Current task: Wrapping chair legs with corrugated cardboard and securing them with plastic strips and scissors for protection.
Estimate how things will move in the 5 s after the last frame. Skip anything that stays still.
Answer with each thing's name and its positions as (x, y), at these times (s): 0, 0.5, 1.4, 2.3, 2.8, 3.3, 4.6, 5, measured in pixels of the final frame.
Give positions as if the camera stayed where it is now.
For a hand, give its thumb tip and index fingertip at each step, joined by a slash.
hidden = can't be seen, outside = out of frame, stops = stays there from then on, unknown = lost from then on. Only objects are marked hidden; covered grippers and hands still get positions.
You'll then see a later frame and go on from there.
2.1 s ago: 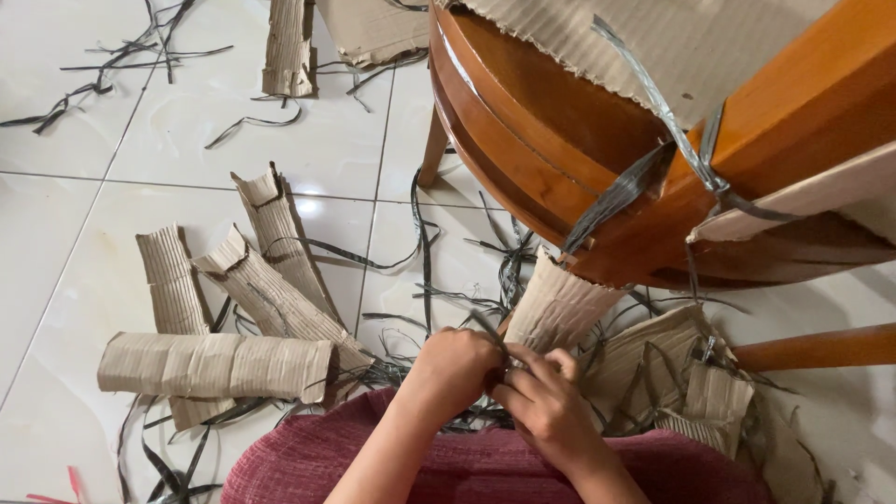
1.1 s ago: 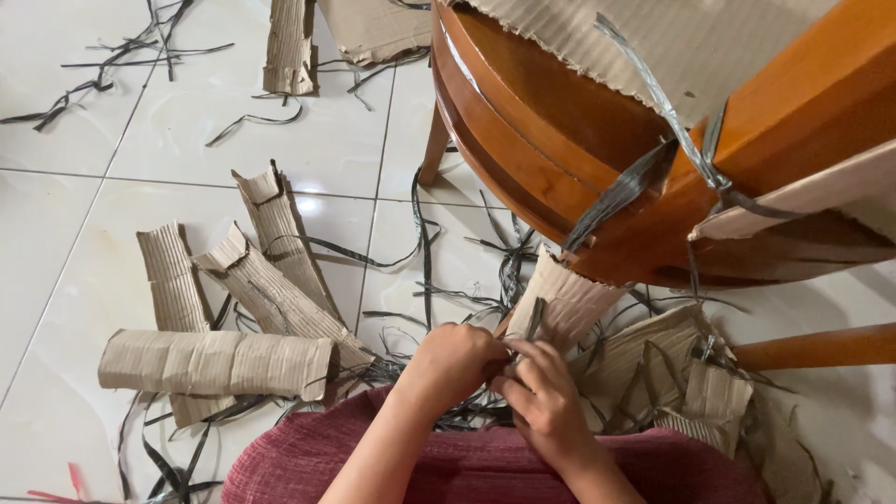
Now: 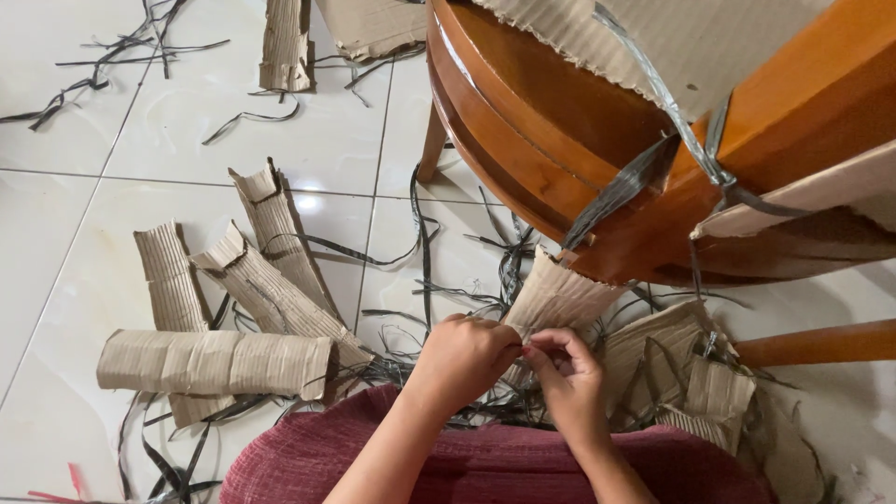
dark grey plastic strip: (522, 344) (524, 342) (507, 349) (503, 341) (507, 345) (499, 347) (510, 346) (507, 348)
left hand: (522, 348)/(501, 353) (521, 347)/(502, 356) (501, 349)/(485, 363) (493, 345)/(487, 350) (500, 346)/(490, 354) (490, 343)/(487, 350) (498, 347)/(503, 348) (496, 346)/(500, 351)
right hand: (528, 354)/(530, 345) (528, 351)/(529, 342) (510, 354)/(505, 354) (510, 354)/(505, 339) (512, 352)/(512, 344) (505, 359)/(500, 345) stops

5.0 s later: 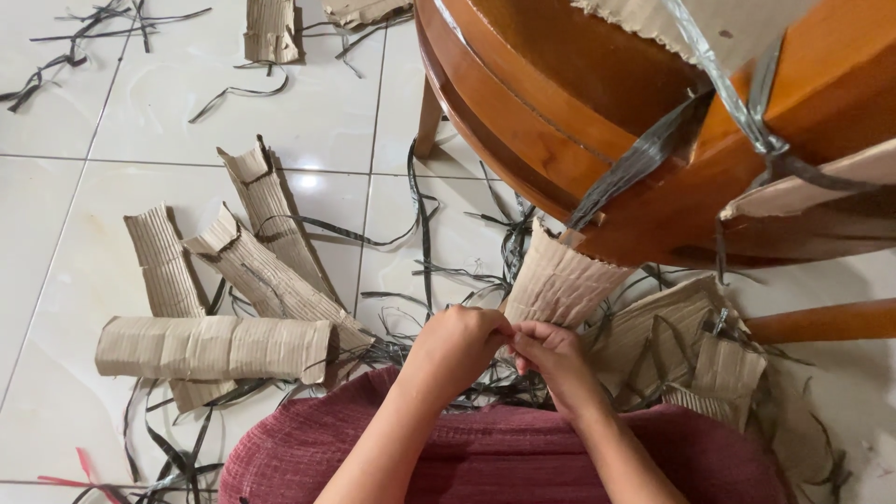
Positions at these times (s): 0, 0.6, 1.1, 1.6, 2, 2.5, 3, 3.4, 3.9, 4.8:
dark grey plastic strip: (511, 332) (510, 336) (510, 340) (501, 337) (513, 349) (542, 394) (546, 356) (539, 348) (534, 356) (531, 356)
left hand: (499, 331)/(503, 335) (499, 335)/(504, 336) (498, 339)/(509, 340) (487, 328)/(479, 325) (467, 349)/(462, 337) (533, 410)/(542, 397) (544, 375)/(541, 363) (536, 352)/(532, 355) (525, 351)/(524, 360) (527, 348)/(528, 340)
right hand: (513, 337)/(503, 335) (514, 341)/(508, 334) (514, 344)/(511, 341) (509, 356)/(510, 349) (546, 362)/(542, 357) (543, 389)/(544, 388) (542, 364)/(544, 344) (539, 359)/(541, 348) stops

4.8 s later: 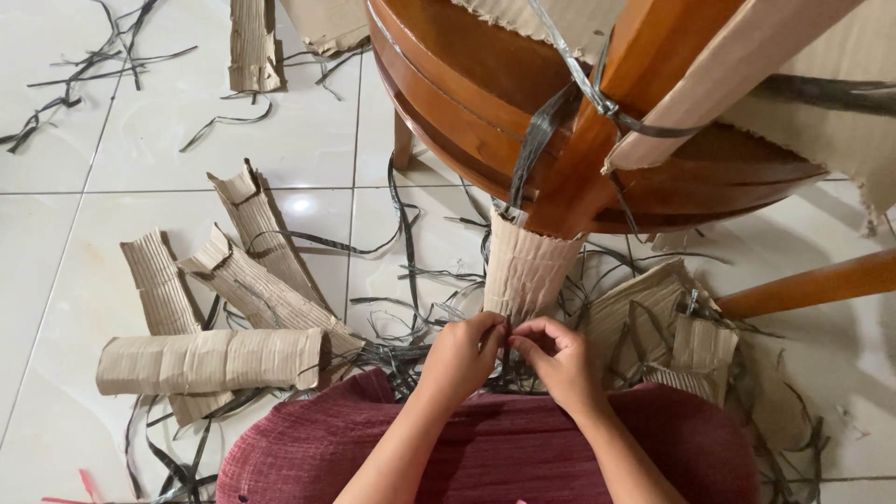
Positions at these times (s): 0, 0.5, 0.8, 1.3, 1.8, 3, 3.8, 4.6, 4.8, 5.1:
left hand: (502, 331)/(503, 325) (501, 332)/(502, 329) (502, 336)/(503, 333) (497, 344)/(498, 347) (491, 354)/(493, 354) (485, 362)/(490, 359) (484, 364)/(490, 362) (482, 374)/(490, 368) stops
right hand: (512, 339)/(513, 336) (510, 342)/(512, 338) (507, 345)/(508, 340) (505, 351)/(505, 351) (506, 362)/(503, 360) (506, 367)/(505, 368) (508, 371)/(507, 369) (512, 376)/(508, 377) (513, 377)/(510, 379) (514, 380)/(515, 381)

